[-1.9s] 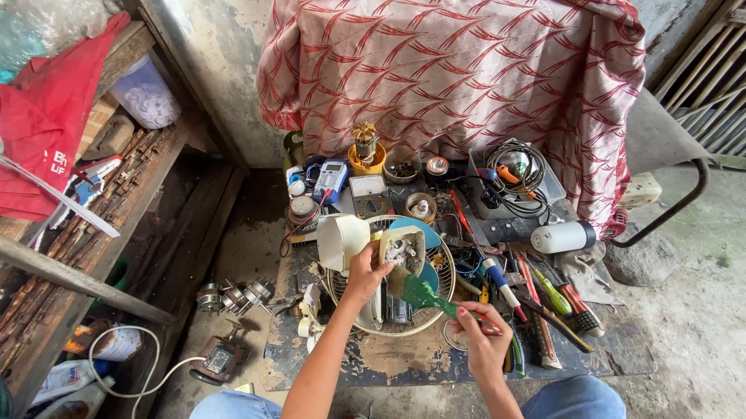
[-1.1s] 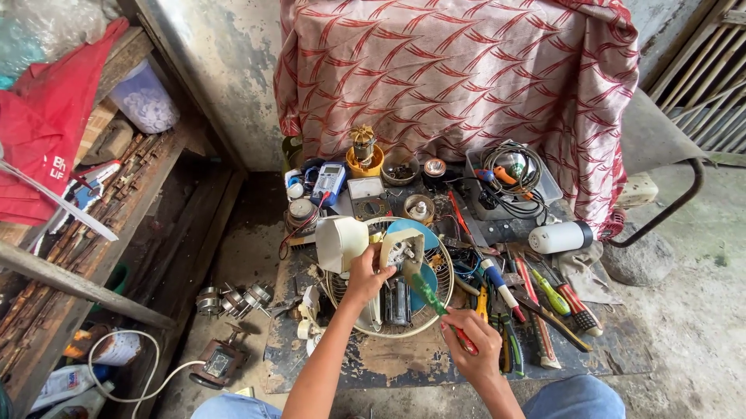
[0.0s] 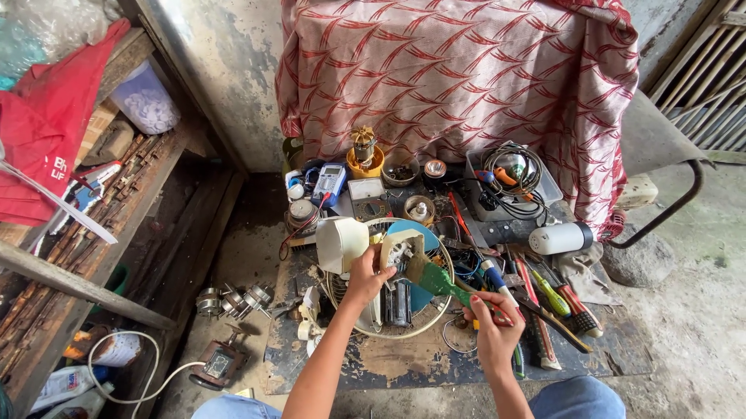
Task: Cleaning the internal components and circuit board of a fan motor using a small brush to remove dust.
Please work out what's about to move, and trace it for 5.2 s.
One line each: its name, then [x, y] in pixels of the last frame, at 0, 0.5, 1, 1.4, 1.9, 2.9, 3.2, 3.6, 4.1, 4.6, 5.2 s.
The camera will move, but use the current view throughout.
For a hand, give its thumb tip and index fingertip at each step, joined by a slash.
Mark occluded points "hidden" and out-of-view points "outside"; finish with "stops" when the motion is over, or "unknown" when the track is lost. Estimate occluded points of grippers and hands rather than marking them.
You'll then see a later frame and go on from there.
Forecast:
green paintbrush with red handle tip: [455, 290] [454, 288] [450, 303] [447, 293] [455, 279] [454, 274] [459, 272] [456, 273] [447, 280] stops
right hand: [475, 297]/[475, 295] [472, 294]/[472, 292] [473, 300]/[473, 302] [469, 292]/[470, 294] [483, 283]/[483, 286] [478, 274]/[478, 278] [487, 272]/[488, 279] [484, 275]/[482, 276] [469, 282]/[468, 283] [461, 290]/[459, 290] [452, 290]/[451, 286]

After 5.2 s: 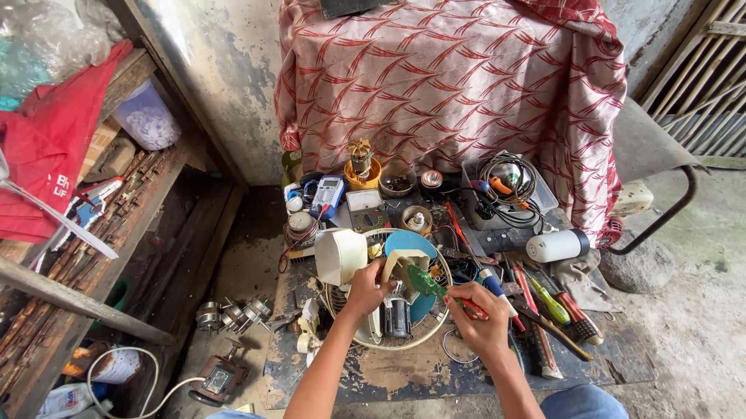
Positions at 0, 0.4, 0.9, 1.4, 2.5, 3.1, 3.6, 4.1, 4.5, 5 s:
green paintbrush with red handle tip: [441, 292] [442, 294] [455, 284] [444, 292] [455, 292] [450, 305] [443, 308] [437, 308] [429, 324] [445, 323]
right hand: [449, 299]/[448, 294] [451, 299]/[450, 295] [470, 284]/[471, 283] [448, 304]/[447, 303] [468, 293]/[470, 291] [465, 306]/[462, 305] [455, 310]/[452, 309] [448, 312]/[444, 312] [440, 328]/[435, 330] [458, 326]/[455, 324]

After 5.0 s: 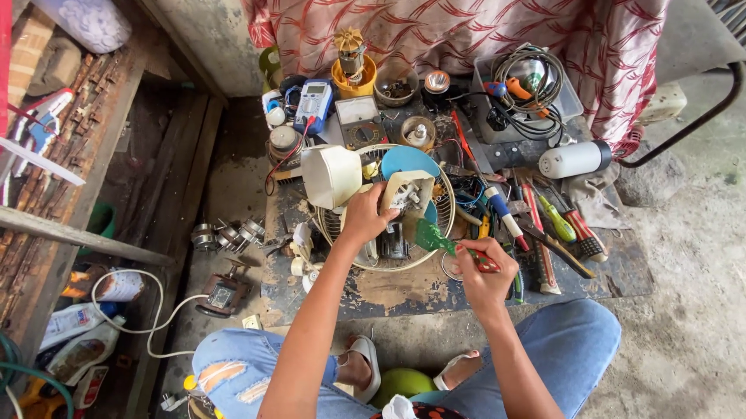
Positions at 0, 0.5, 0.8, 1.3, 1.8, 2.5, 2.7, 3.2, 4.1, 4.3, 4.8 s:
green paintbrush with red handle tip: [448, 244] [449, 238] [448, 242] [454, 236] [451, 225] [455, 202] [465, 186] [458, 202] [454, 215] [443, 217] [441, 223]
left hand: [396, 211]/[391, 186] [397, 208]/[390, 183] [396, 207]/[391, 182] [401, 208]/[391, 184] [402, 208]/[388, 184] [404, 210]/[391, 186] [404, 210]/[392, 184] [410, 214]/[393, 186] stops
right hand: [462, 247]/[459, 245] [469, 246]/[465, 243] [463, 247]/[460, 244] [470, 243]/[469, 241] [461, 232]/[459, 229] [470, 203]/[465, 197] [482, 181]/[477, 173] [474, 192]/[467, 187] [473, 207]/[469, 202] [455, 214]/[452, 209] [450, 221]/[447, 215]

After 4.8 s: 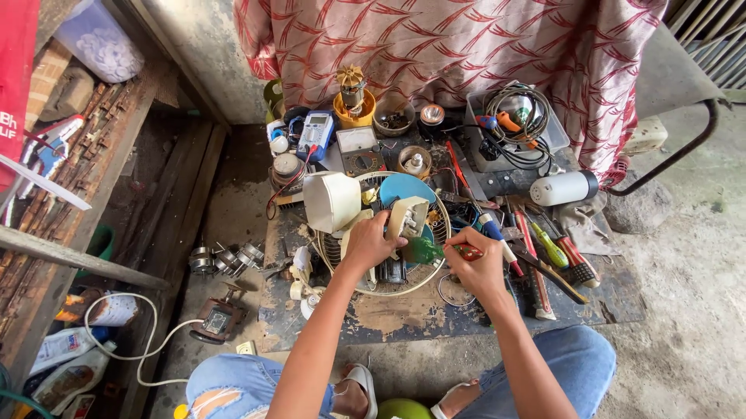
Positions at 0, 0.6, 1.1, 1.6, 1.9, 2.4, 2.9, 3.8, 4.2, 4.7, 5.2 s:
green paintbrush with red handle tip: [437, 251] [449, 253] [435, 253] [439, 250] [434, 249] [446, 250] [452, 233] [456, 237] [450, 253] [457, 249] [447, 265]
right hand: [446, 250]/[442, 243] [460, 251]/[455, 245] [445, 253]/[439, 247] [451, 249]/[448, 243] [447, 252]/[442, 246] [459, 253]/[457, 248] [470, 232]/[468, 229] [485, 247]/[486, 253] [483, 267]/[477, 271] [479, 258]/[481, 259] [464, 270]/[466, 268]

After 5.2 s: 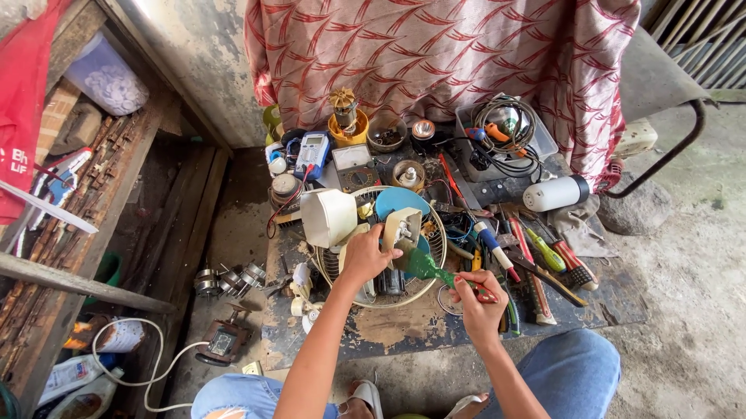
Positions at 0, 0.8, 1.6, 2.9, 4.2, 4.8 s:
green paintbrush with red handle tip: [441, 274] [443, 265] [442, 271] [425, 263] [427, 268] [421, 256]
right hand: [457, 278]/[460, 275] [462, 268]/[462, 266] [458, 278]/[458, 276] [428, 278]/[426, 280] [436, 275]/[432, 276] [423, 263]/[423, 267]

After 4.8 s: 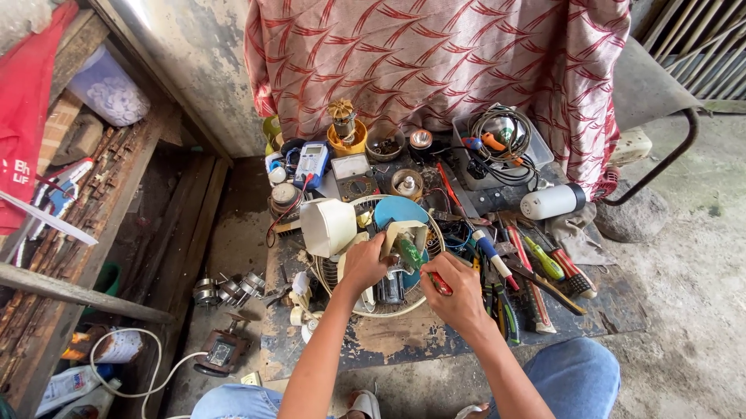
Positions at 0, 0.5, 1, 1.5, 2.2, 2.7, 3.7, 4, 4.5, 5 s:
green paintbrush with red handle tip: [421, 263] [434, 273] [431, 279] [449, 259] [451, 263] [452, 279] stops
right hand: [423, 270]/[422, 274] [441, 278]/[437, 277] [442, 283]/[440, 280] [470, 260]/[470, 259] [476, 261]/[478, 262] [474, 274]/[477, 273] [459, 277]/[460, 277] stops

